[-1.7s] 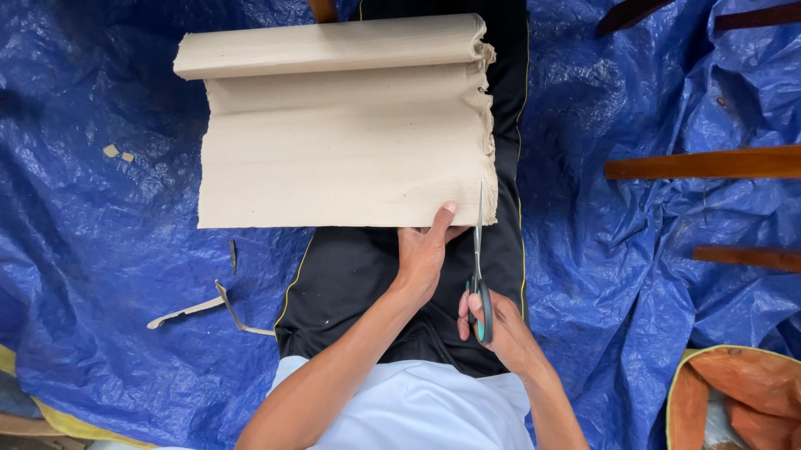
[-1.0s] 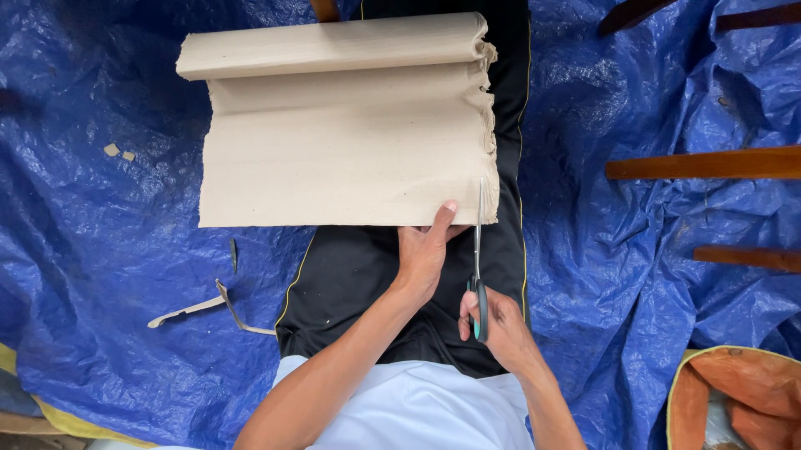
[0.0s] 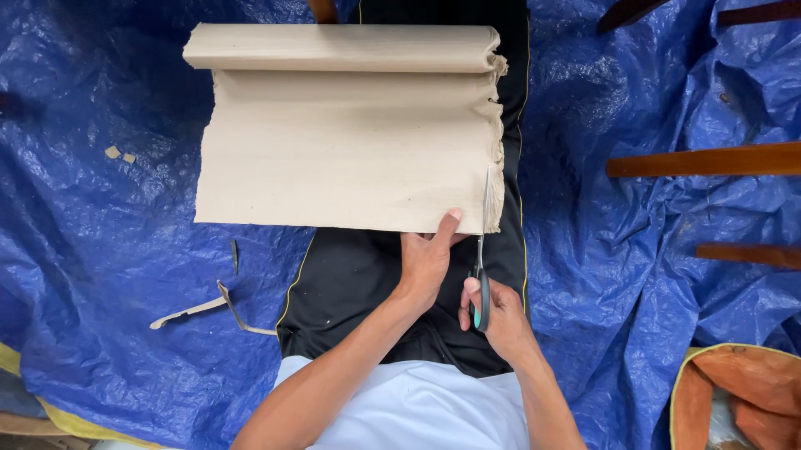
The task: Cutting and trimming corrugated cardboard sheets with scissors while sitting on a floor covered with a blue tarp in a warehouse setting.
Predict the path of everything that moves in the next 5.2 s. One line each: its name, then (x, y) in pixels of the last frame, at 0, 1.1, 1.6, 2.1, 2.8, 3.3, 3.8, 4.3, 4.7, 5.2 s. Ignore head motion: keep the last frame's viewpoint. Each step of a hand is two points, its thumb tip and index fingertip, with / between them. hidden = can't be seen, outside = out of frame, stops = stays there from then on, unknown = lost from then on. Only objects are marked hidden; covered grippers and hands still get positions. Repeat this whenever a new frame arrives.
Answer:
scissors with gray and teal handles: (481, 257) (485, 244) (487, 239) (490, 230) (493, 227) (495, 224) (495, 226) (491, 235) (492, 221) (488, 221)
left hand: (456, 212)/(445, 195) (457, 218)/(446, 201) (460, 221)/(452, 206) (460, 226)/(451, 211) (461, 235)/(459, 227) (466, 235)/(470, 243) (463, 236)/(466, 240) (457, 235)/(453, 225) (460, 234)/(463, 239) (452, 237)/(453, 240)
right hand: (469, 280)/(465, 306) (471, 265)/(466, 299) (476, 259)/(468, 293) (480, 251)/(467, 286) (481, 246)/(470, 281) (485, 241)/(468, 274) (482, 243)/(468, 276) (483, 250)/(466, 288) (480, 238)/(460, 270) (476, 239)/(460, 270)

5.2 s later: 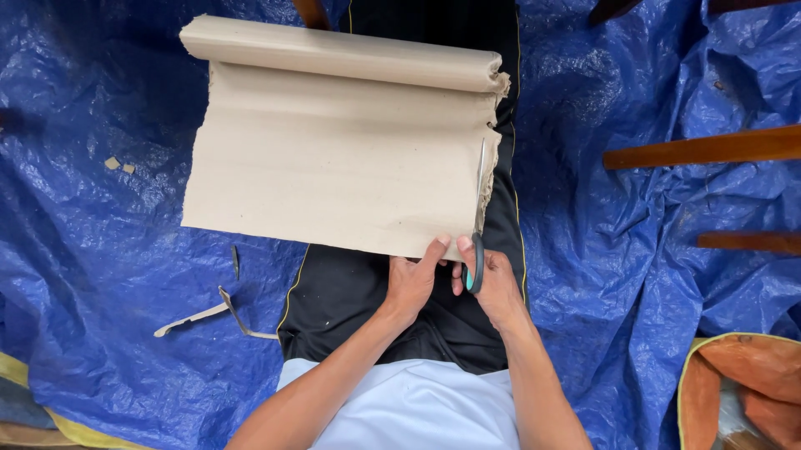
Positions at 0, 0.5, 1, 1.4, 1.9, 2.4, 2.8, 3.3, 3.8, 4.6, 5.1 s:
beige corrugated cardboard sheet: (344, 138) (343, 138) (345, 138) (344, 138) (345, 140) (348, 145) (346, 149) (346, 154) (342, 158) (346, 166) (343, 170)
scissors with gray and teal handles: (477, 221) (476, 221) (477, 222) (475, 223) (478, 238) (481, 217) (479, 218) (481, 213) (480, 209) (484, 203) (483, 203)
left hand: (442, 239)/(444, 242) (443, 240)/(444, 241) (443, 240)/(446, 246) (441, 241)/(442, 238) (442, 246)/(441, 246) (441, 259)/(443, 261) (440, 265)/(438, 262) (440, 272)/(436, 267) (438, 276)/(434, 270) (439, 285)/(435, 276) (438, 287)/(435, 278)
right hand: (465, 240)/(453, 272) (462, 241)/(453, 273) (460, 242)/(450, 272) (457, 244)/(457, 281) (471, 254)/(456, 291) (466, 235)/(452, 271) (467, 237)/(459, 271) (468, 233)/(463, 268) (467, 230)/(459, 259) (471, 223)/(463, 249) (470, 223)/(467, 260)

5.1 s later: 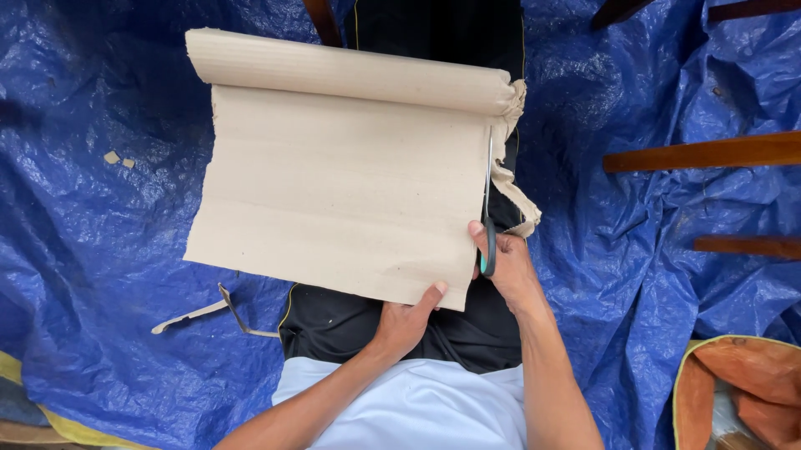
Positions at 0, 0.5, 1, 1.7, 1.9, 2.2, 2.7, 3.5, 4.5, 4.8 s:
beige corrugated cardboard sheet: (347, 167) (351, 169) (353, 171) (351, 172) (350, 172) (344, 176) (338, 180) (366, 199) (381, 174) (390, 179)
scissors with gray and teal handles: (487, 204) (490, 199) (491, 197) (488, 203) (487, 204) (486, 207) (498, 234) (527, 232) (540, 233) (545, 236)
left hand: (440, 287)/(437, 278) (442, 291)/(438, 280) (441, 293)/(436, 282) (437, 295)/(433, 282) (436, 296)/(433, 283) (434, 297)/(431, 285) (430, 308)/(429, 292) (481, 118)/(470, 85) (476, 98)/(473, 73) (493, 88)/(496, 70)
right hand: (474, 224)/(470, 260) (475, 220)/(465, 245) (477, 219)/(467, 252) (474, 228)/(470, 260) (475, 227)/(466, 256) (473, 229)/(470, 266) (477, 267)/(472, 291) (467, 267)/(472, 261) (487, 277)/(488, 270) (497, 282)/(495, 278)

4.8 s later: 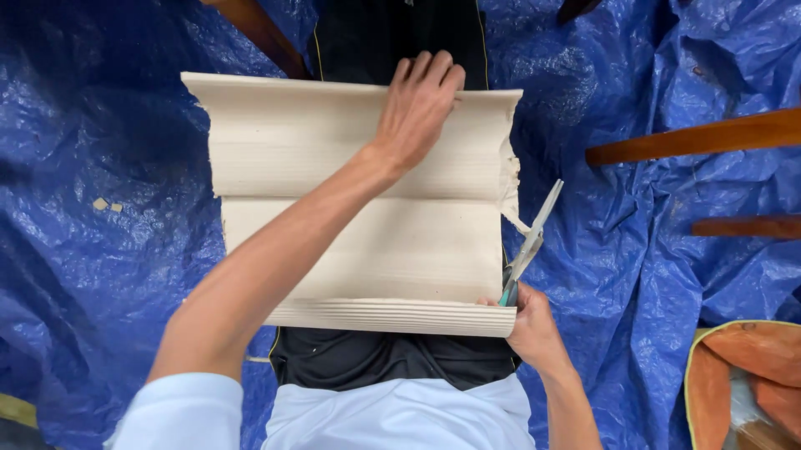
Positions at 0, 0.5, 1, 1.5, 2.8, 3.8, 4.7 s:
beige corrugated cardboard sheet: (360, 206) (356, 209) (356, 220) (353, 223) (359, 227) (360, 211) (355, 217)
scissors with gray and teal handles: (528, 247) (512, 251) (513, 251) (516, 251) (512, 254) (516, 282) (504, 258)
left hand: (455, 104)/(453, 86) (466, 128)/(433, 64) (464, 158)/(431, 105) (451, 121)/(459, 92) (483, 239)/(505, 197) (479, 198)/(488, 157) (470, 197)/(478, 169)
right hand: (481, 300)/(482, 294) (481, 310)/(478, 291) (480, 306)/(480, 295) (481, 303)/(479, 289) (484, 295)/(479, 284) (513, 317)/(508, 321) (505, 285)/(485, 280)

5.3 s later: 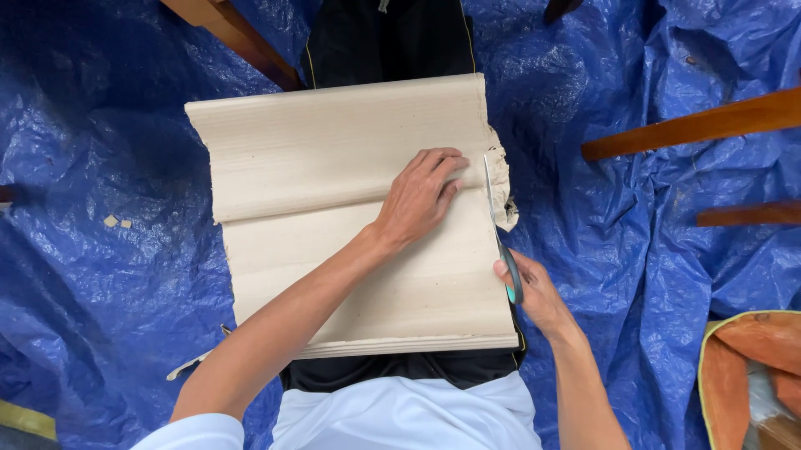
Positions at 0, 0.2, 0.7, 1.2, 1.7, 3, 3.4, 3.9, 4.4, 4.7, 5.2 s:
beige corrugated cardboard sheet: (355, 217) (353, 220) (349, 226) (347, 227) (343, 227) (344, 227) (342, 234) (379, 212) (370, 158) (382, 174) (392, 176)
scissors with gray and teal handles: (497, 235) (495, 237) (491, 235) (486, 234) (483, 231) (481, 228) (481, 228) (519, 238) (512, 248) (513, 246) (513, 235)
left hand: (459, 185)/(464, 164) (463, 190)/(464, 183) (468, 199)/(468, 191) (470, 202)/(470, 194) (471, 204)/(470, 196) (459, 197)/(454, 181) (461, 191)/(455, 178) (503, 116)/(474, 63) (504, 134)/(488, 96) (503, 112)/(503, 101) (506, 110)/(505, 104)
right hand: (496, 262)/(482, 258) (494, 267)/(478, 256) (487, 265)/(473, 263) (480, 265)/(469, 269) (478, 262)/(465, 259) (475, 257)/(462, 262) (478, 257)/(473, 269) (510, 270)/(504, 276) (503, 284)/(502, 284) (502, 284)/(503, 280) (498, 270)/(506, 260)

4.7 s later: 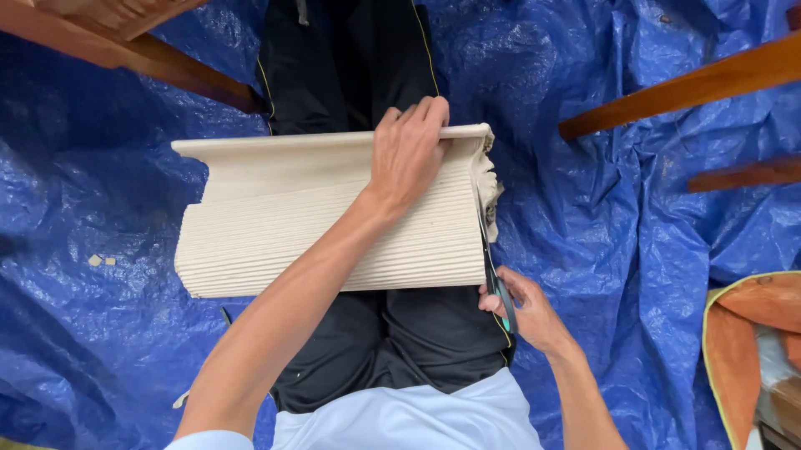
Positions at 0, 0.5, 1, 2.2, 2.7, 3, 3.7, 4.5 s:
beige corrugated cardboard sheet: (335, 212) (341, 215) (340, 214) (316, 230) (310, 262) (312, 269) (307, 284) (325, 293)
scissors with gray and teal handles: (488, 260) (484, 250) (479, 248) (461, 260) (452, 284) (458, 288) (466, 302) (482, 289)
left hand: (446, 134)/(439, 126) (444, 133)/(436, 130) (439, 132)/(433, 129) (419, 148)/(408, 133) (393, 204)/(410, 181) (392, 192)/(402, 162) (411, 223)/(411, 185) (416, 213)/(408, 180)
right hand: (479, 301)/(484, 295) (472, 287)/(482, 276) (465, 283)/(474, 276) (460, 296)/(460, 296) (452, 323)/(465, 319) (459, 329)/(472, 322) (465, 338)/(472, 327) (481, 326)/(486, 309)

